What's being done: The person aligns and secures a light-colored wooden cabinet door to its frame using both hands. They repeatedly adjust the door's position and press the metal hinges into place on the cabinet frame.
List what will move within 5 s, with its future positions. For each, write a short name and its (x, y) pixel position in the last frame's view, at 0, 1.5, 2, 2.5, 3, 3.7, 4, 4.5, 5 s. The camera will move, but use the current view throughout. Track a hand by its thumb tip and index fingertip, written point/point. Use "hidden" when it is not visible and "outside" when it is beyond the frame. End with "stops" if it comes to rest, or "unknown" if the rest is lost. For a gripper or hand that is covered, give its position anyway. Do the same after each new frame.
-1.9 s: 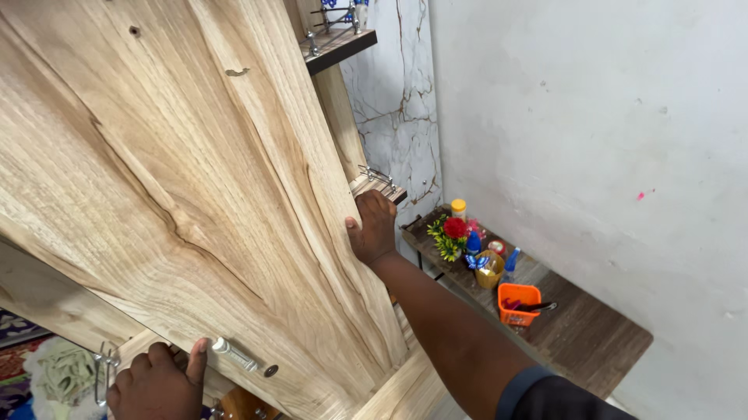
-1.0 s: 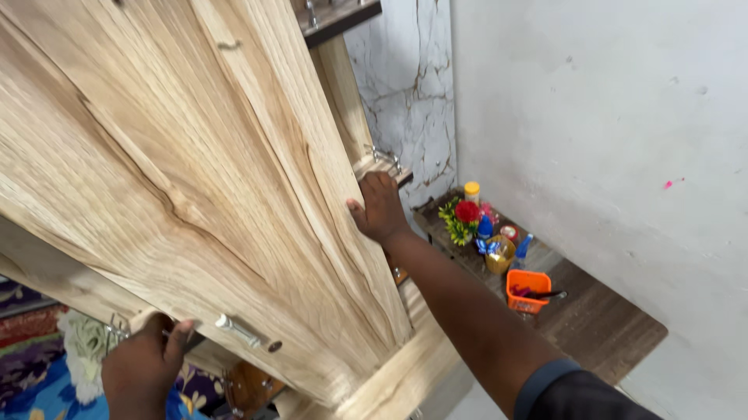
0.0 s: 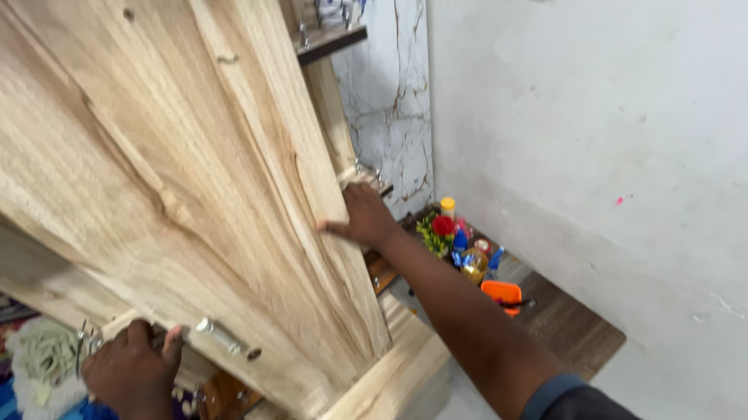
tall light wooden cabinet with door and side shelves: (210, 195) (217, 200) (221, 200) (236, 197) (237, 194) (219, 201) stops
left hand: (182, 321)/(150, 345) (182, 317)/(147, 339) (180, 317)/(151, 335) (191, 313)/(158, 329) (190, 310)/(160, 328) (183, 319)/(152, 342) (185, 325)/(149, 349) stops
right hand: (317, 229)/(334, 186) (330, 227)/(352, 209) (341, 202)/(347, 201) (346, 197)/(351, 183) (344, 205)/(351, 190) (335, 204)/(344, 191) (334, 202)/(340, 189) (330, 201)/(334, 187) (329, 197)/(335, 183)

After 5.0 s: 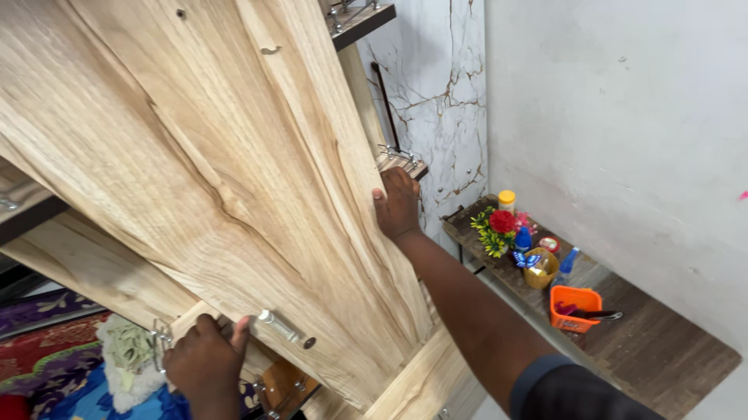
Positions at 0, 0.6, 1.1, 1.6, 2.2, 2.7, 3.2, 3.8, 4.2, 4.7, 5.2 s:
left hand: (248, 317)/(210, 333) (245, 316)/(208, 332) (243, 310)/(210, 336) (241, 310)/(208, 330) (242, 309)/(209, 327) (240, 308)/(207, 322) (239, 303)/(208, 320) (240, 300)/(210, 316) (239, 300)/(210, 316) (241, 300)/(210, 312) (236, 304)/(211, 322)
right hand: (374, 189)/(379, 175) (372, 187)/(379, 182) (368, 193)/(376, 182) (367, 191)/(375, 185) (369, 191)/(380, 188) (369, 195)/(383, 195) (372, 197)/(384, 193) (374, 204)/(390, 195) (373, 207)/(390, 195) (381, 190)/(393, 183) (382, 198)/(391, 192)

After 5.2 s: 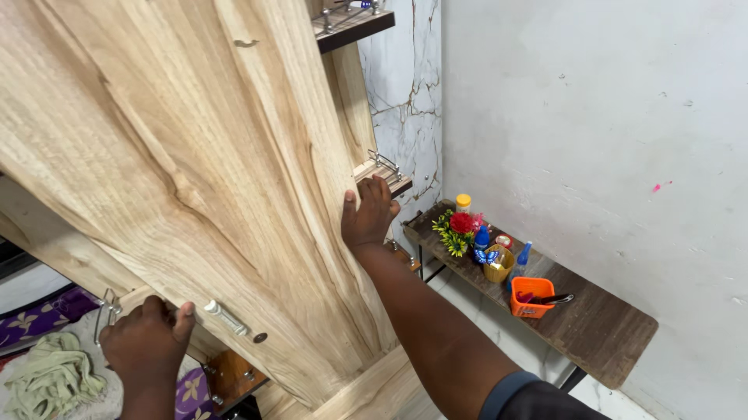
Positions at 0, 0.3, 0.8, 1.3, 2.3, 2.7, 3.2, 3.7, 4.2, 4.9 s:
tall light wooden cabinet with door and side shelves: (224, 187) (217, 187) (192, 195) (185, 196) (196, 197) (196, 194) (207, 193) (220, 184) stops
left hand: (192, 303)/(162, 323) (185, 299)/(157, 316) (177, 307)/(146, 313) (170, 298)/(150, 285) (183, 310)/(146, 336) (184, 311)/(149, 344) (187, 311)/(160, 336) (200, 312)/(156, 325) (198, 315)/(155, 329) (187, 310)/(147, 317)
right hand: (347, 193)/(357, 187) (346, 193)/(358, 182) (341, 194)/(351, 188) (337, 194)/(348, 186) (336, 185)/(343, 172) (333, 184)/(340, 173) (330, 191)/(343, 181) (333, 186)/(342, 183) (331, 183)/(343, 184) (336, 193)/(349, 186)

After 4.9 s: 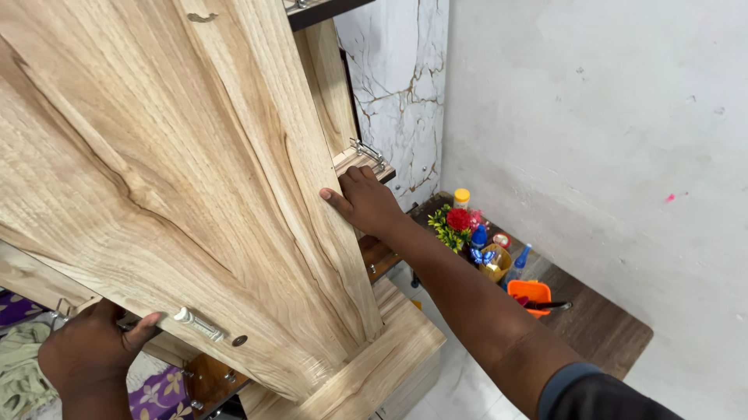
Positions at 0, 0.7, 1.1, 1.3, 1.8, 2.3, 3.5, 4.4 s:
tall light wooden cabinet with door and side shelves: (189, 182) (191, 179) (189, 183) (189, 176) (192, 179) (195, 178) (218, 173) (213, 170)
left hand: (163, 314)/(119, 321) (163, 311)/(117, 314) (165, 313)/(128, 308) (164, 305)/(134, 312) (170, 303)/(139, 317) (172, 303)/(142, 317) (178, 308)/(142, 336) (181, 305)/(139, 324)
right hand: (322, 193)/(337, 184) (327, 196)/(353, 199) (328, 193)/(344, 183) (327, 189)/(342, 181) (329, 191)/(345, 180) (327, 189)/(343, 178) (327, 172)/(341, 155) (318, 172)/(324, 162)

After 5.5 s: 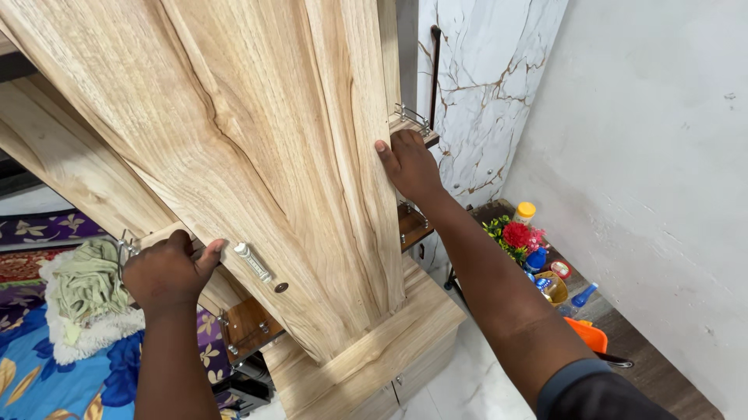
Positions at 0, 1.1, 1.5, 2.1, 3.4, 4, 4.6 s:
tall light wooden cabinet with door and side shelves: (270, 117) (245, 123) (242, 121) (258, 123) (254, 119) (249, 119) (246, 124)
left hand: (223, 242)/(187, 253) (212, 234)/(178, 237) (210, 227)/(180, 220) (216, 227)/(178, 233) (219, 229)/(187, 246) (216, 236)/(184, 252) (214, 243)/(182, 262)
right hand: (379, 144)/(387, 145) (376, 155)/(390, 149) (376, 155)/(391, 154) (389, 155)/(394, 163) (390, 162)/(398, 151) (386, 157)/(394, 146) (385, 158)/(392, 144)

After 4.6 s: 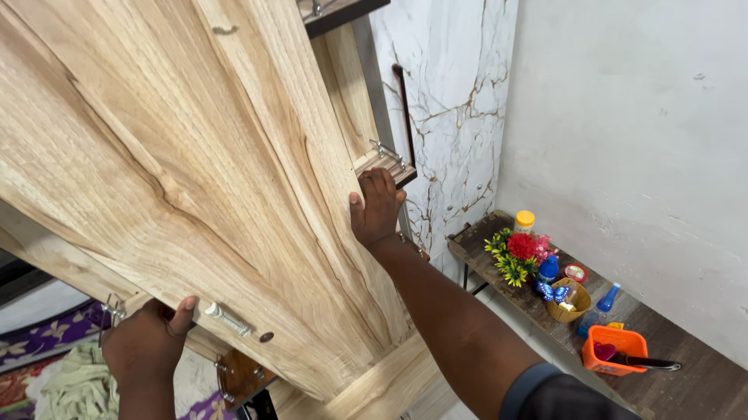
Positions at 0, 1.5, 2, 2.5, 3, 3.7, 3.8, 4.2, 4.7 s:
tall light wooden cabinet with door and side shelves: (214, 181) (227, 176) (228, 179) (226, 184) (222, 192) (233, 189) (231, 185) stops
right hand: (352, 194)/(359, 179) (351, 187)/(358, 171) (348, 189)/(359, 168) (340, 199)/(359, 196) (340, 201)/(363, 193) (347, 194)/(366, 188) (347, 193)/(360, 183) (345, 193)/(357, 183) (351, 201)/(358, 189)

